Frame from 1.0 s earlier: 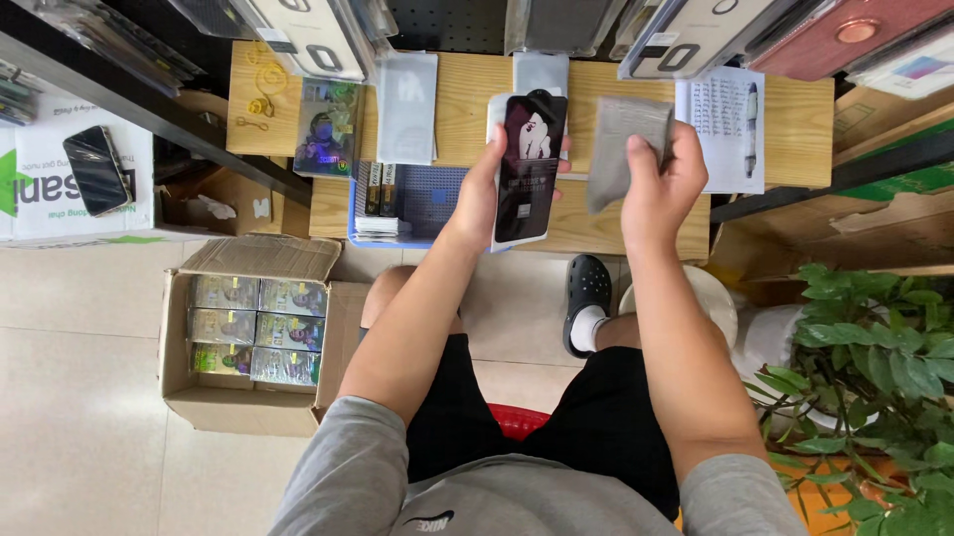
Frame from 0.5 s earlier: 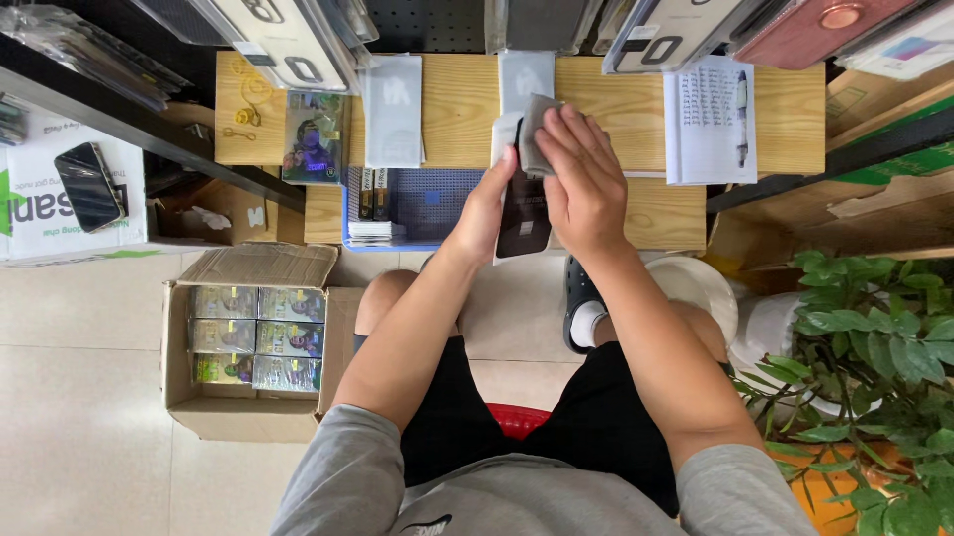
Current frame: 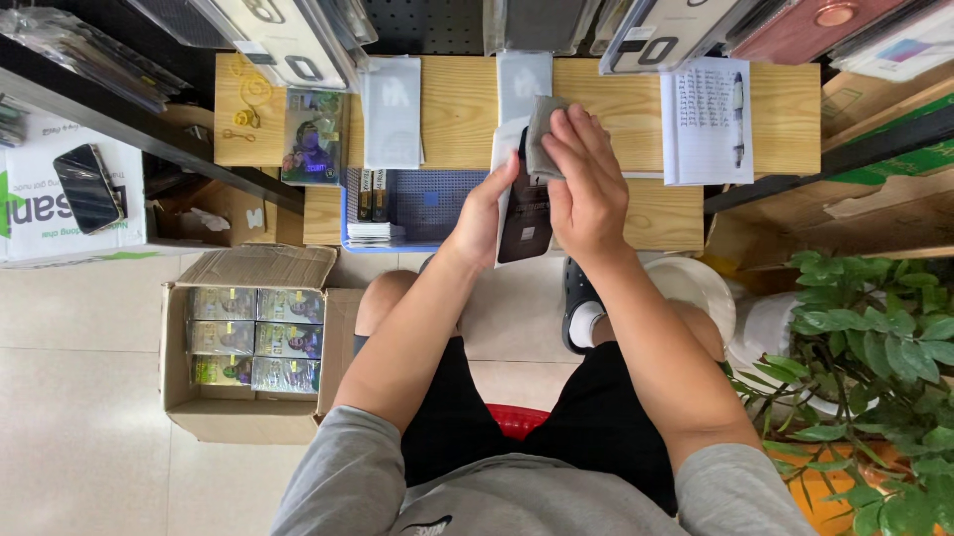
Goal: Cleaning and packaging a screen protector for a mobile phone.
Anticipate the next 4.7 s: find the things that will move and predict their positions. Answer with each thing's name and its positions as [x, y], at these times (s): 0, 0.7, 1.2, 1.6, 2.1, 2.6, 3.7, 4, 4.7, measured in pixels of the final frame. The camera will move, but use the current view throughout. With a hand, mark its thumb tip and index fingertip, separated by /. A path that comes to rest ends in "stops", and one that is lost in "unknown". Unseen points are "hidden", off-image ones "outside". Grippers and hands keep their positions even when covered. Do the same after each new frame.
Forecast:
black printed screen protector: [528, 194] [457, 144] [519, 197] [511, 199] [458, 139] [475, 160] [564, 240] [567, 237] [681, 163]
gray cleaning cloth: [546, 137] [483, 232] [545, 139] [547, 149] [475, 225] [592, 164] [638, 132] stops
white protective sleeve: [502, 164] [418, 101] [505, 150] [488, 155] [412, 103] [431, 121] [542, 204] [536, 211] [548, 217]
left hand: [522, 149]/[555, 149] [406, 108]/[479, 100] [519, 149]/[543, 143] [506, 148]/[531, 148] [408, 106]/[476, 93] [429, 113]/[501, 109] [546, 185]/[599, 212] [546, 182]/[602, 203] [553, 226]/[532, 234]
right hand: [551, 161]/[543, 138] [471, 251]/[452, 247] [537, 158]/[536, 144] [519, 174]/[508, 150] [464, 257]/[442, 246] [606, 136]/[612, 122] [606, 238]/[556, 163] [623, 232]/[563, 167] [799, 128]/[709, 68]

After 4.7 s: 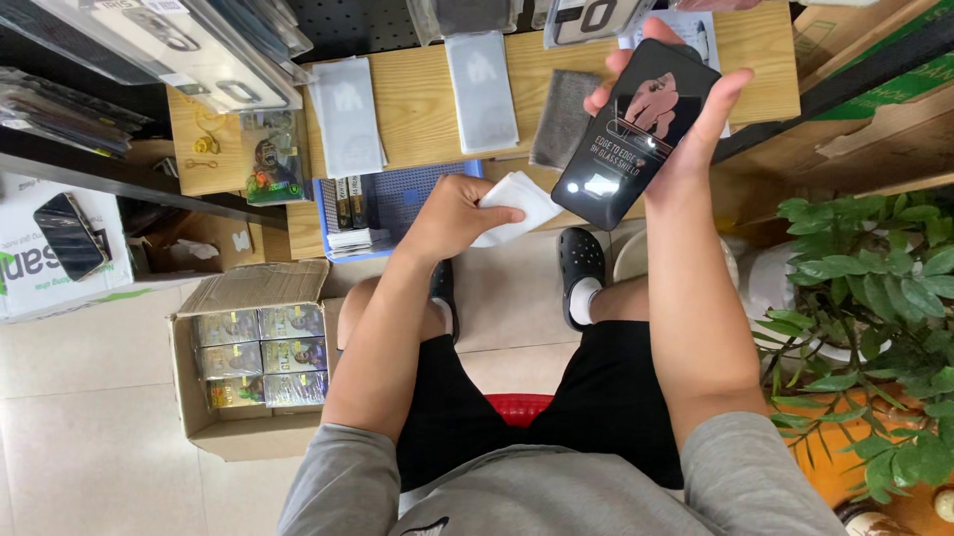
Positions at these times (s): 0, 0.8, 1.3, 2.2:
black printed screen protector: [635, 134] [630, 148] [616, 153] [584, 141]
white protective sleeve: [514, 207] [517, 218] [507, 219] [528, 235]
left hand: [521, 216]/[500, 226] [523, 215]/[512, 216] [506, 188]/[523, 169] [529, 180]/[542, 179]
right hand: [748, 81]/[650, 30] [726, 88]/[625, 53] [696, 100]/[601, 70] [661, 96]/[589, 55]

